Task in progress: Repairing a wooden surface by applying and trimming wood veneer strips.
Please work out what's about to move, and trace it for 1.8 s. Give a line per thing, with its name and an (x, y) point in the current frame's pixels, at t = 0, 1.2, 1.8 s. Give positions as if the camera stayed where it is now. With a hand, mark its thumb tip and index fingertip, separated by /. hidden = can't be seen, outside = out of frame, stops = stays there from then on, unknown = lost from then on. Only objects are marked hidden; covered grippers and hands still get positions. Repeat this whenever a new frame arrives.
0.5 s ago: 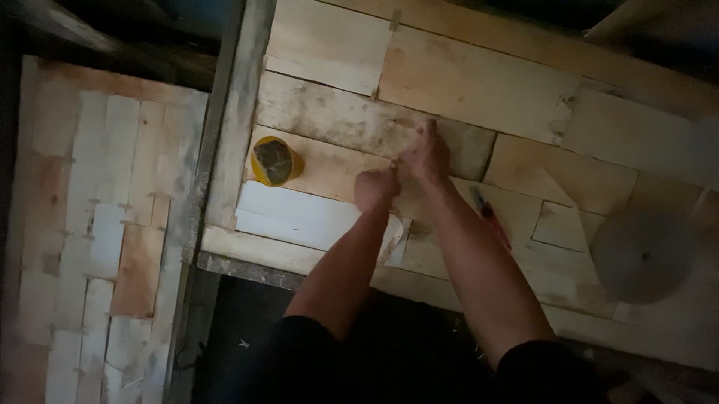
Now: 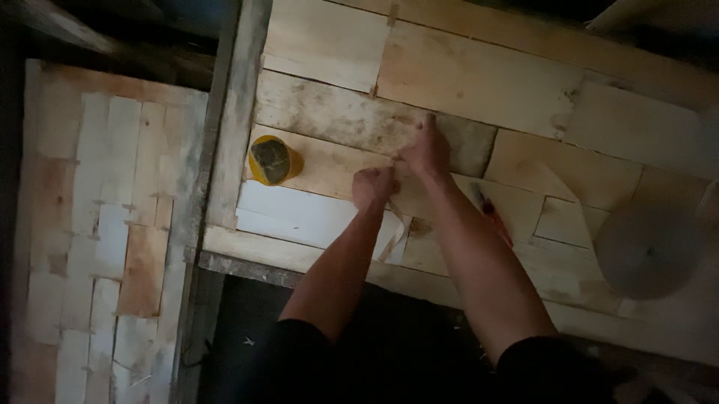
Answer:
right hand: (395, 154)/(421, 119) (398, 151)/(429, 104) (399, 148)/(424, 118)

